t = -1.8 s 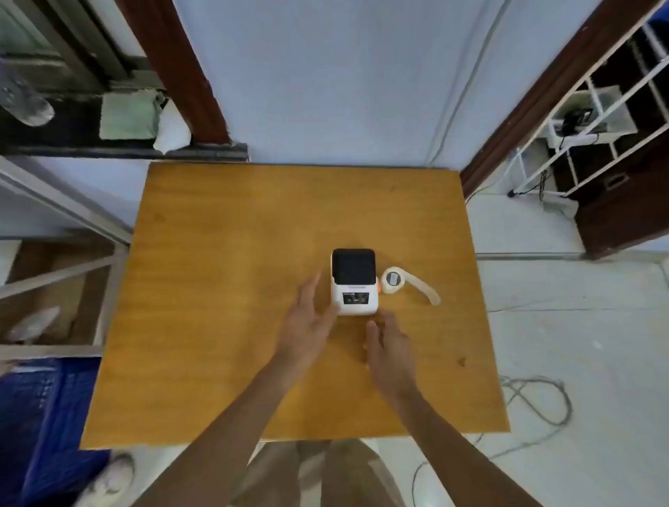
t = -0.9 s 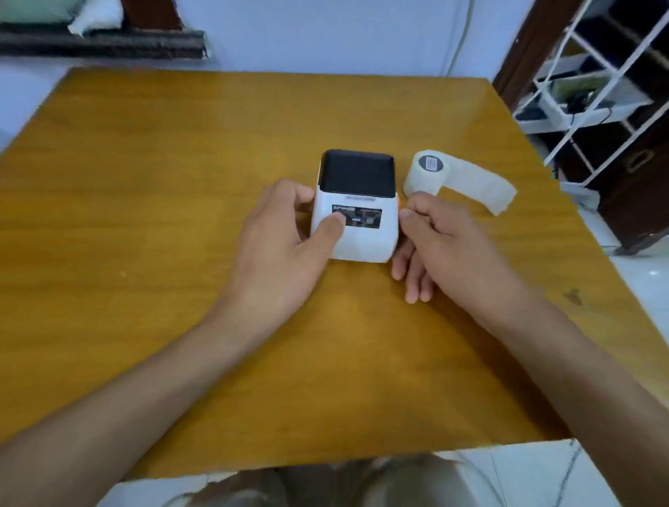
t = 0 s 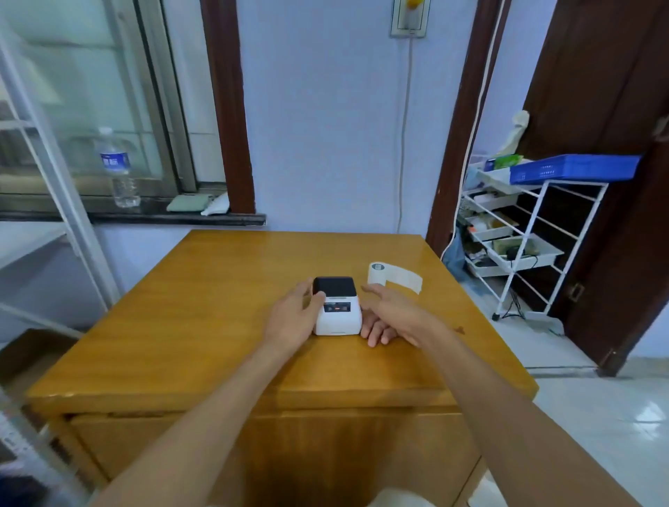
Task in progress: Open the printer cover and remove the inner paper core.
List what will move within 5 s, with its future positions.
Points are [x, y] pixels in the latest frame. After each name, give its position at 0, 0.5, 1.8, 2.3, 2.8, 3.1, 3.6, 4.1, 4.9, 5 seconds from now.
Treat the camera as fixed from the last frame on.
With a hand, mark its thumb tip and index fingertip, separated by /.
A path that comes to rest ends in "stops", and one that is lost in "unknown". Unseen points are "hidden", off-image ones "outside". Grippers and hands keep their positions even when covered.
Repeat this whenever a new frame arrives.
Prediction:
right hand: [357, 299]/[358, 291] [358, 298]/[357, 270] [358, 298]/[357, 265] [361, 300]/[350, 268] [364, 304]/[347, 270] [365, 306]/[347, 271] [365, 307]/[346, 271] [354, 293]/[346, 272] [350, 269]/[343, 265] [350, 267]/[344, 265]

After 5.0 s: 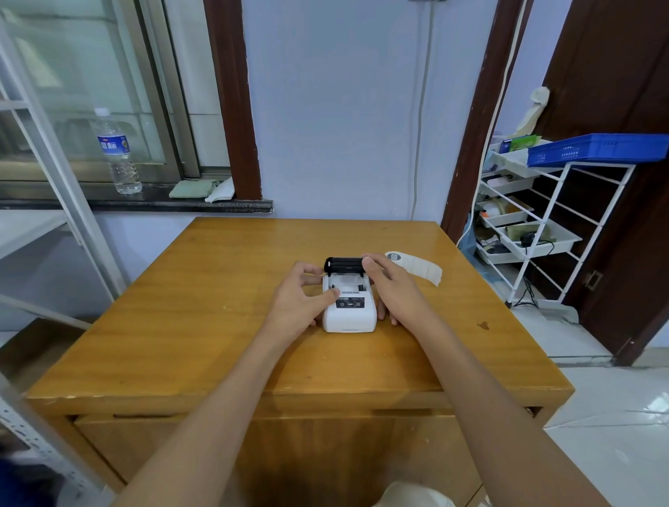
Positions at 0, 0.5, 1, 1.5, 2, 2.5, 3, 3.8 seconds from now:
small white paper core: [346, 282] [346, 282] [346, 282] [346, 282] [343, 283] [343, 282] [345, 284] [360, 264]
left hand: [339, 288]/[322, 272] [339, 287]/[323, 276] [338, 289]/[337, 279] [338, 288]/[339, 286] [340, 289]/[332, 292] [340, 288]/[335, 289] [340, 287]/[338, 270] [340, 287]/[337, 266]
right hand: [367, 258]/[359, 255] [366, 242]/[357, 253] [366, 230]/[357, 245] [366, 259]/[370, 275] [345, 288]/[344, 293] [346, 290]/[348, 291] [345, 284]/[345, 289] [359, 268]/[358, 256]

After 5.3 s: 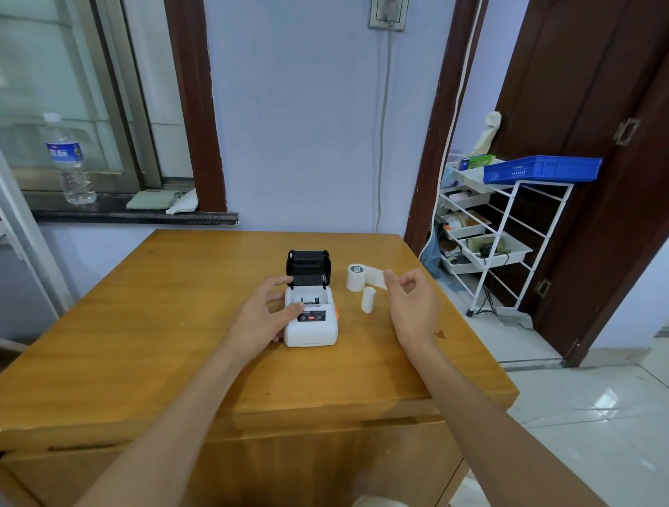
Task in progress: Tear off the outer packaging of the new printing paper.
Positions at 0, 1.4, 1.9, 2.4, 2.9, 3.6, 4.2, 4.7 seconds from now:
white printing paper roll: [356, 277] [335, 288] [293, 343] [291, 354] [282, 342] [282, 325] [297, 332] [318, 346]
left hand: [301, 302]/[292, 279] [260, 285]/[271, 295] [291, 339]/[291, 339] [295, 354]/[297, 350] [286, 342]/[269, 325] [271, 319]/[270, 315] [288, 328]/[308, 326] [308, 352]/[328, 342]
right hand: [389, 270]/[397, 288] [328, 305]/[338, 290] [286, 361]/[296, 339] [323, 347]/[321, 348] [342, 342]/[338, 345] [330, 359]/[339, 367] [317, 350]/[310, 319] [319, 365]/[313, 334]

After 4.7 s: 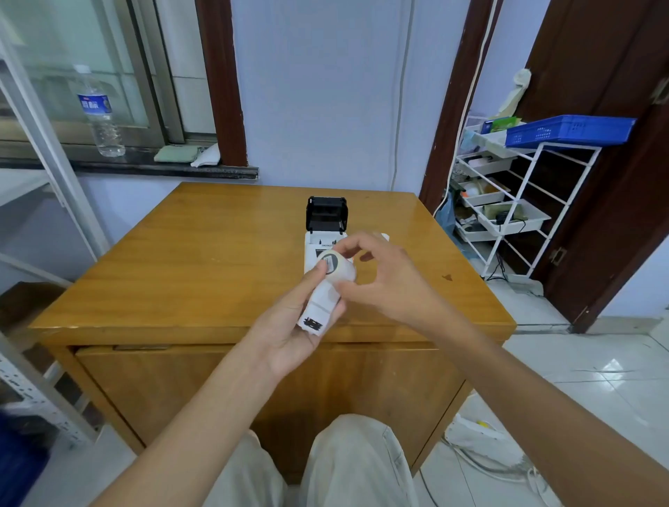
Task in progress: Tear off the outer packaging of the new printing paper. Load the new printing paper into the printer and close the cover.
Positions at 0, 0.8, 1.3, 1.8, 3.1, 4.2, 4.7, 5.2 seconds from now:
white printing paper roll: [337, 268] [329, 260] [333, 252] [357, 231] [328, 235] stops
left hand: [328, 269]/[345, 267] [316, 242]/[339, 253] [313, 234]/[337, 250] [300, 237]/[303, 245] [316, 253]/[311, 246] [320, 253]/[311, 231] [318, 252]/[313, 232] [313, 243]/[312, 226]
right hand: [337, 284]/[333, 258] [335, 286]/[330, 249] [327, 274]/[327, 239] [350, 248]/[350, 230] [328, 241]/[329, 232] [331, 230]/[336, 234] [344, 251]/[332, 238] [347, 264]/[331, 249]

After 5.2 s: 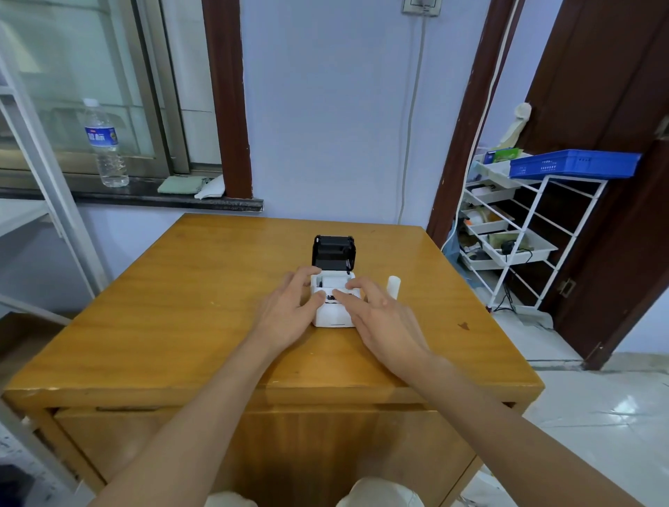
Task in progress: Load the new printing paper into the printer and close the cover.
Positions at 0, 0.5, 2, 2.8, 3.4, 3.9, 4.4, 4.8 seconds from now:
black printer cover: [333, 253] [333, 253] [334, 268] [333, 276] stops
left hand: [320, 289]/[320, 270] [332, 295]/[317, 268] [334, 295]/[308, 267] [335, 296]/[310, 269] [335, 295]/[313, 269] [343, 313]/[318, 268] stops
right hand: [356, 312]/[339, 295] [352, 308]/[340, 298] [349, 254]/[338, 264] [338, 282]/[330, 267] [336, 284]/[328, 272] [335, 285]/[340, 280] [335, 287]/[338, 282] [335, 279]/[341, 271]

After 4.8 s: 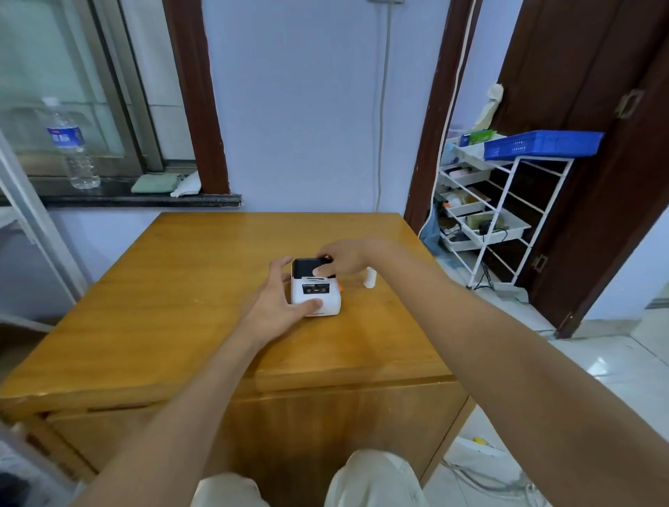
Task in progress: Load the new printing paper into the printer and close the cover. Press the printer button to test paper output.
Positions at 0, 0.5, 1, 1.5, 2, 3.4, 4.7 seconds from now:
left hand: [322, 303]/[291, 256] [310, 283]/[291, 256] [304, 285]/[296, 257] [306, 290]/[291, 258] stops
right hand: [314, 270]/[321, 262] [337, 279]/[335, 267] [328, 277]/[334, 265] [329, 283]/[332, 269] [328, 287]/[330, 274] stops

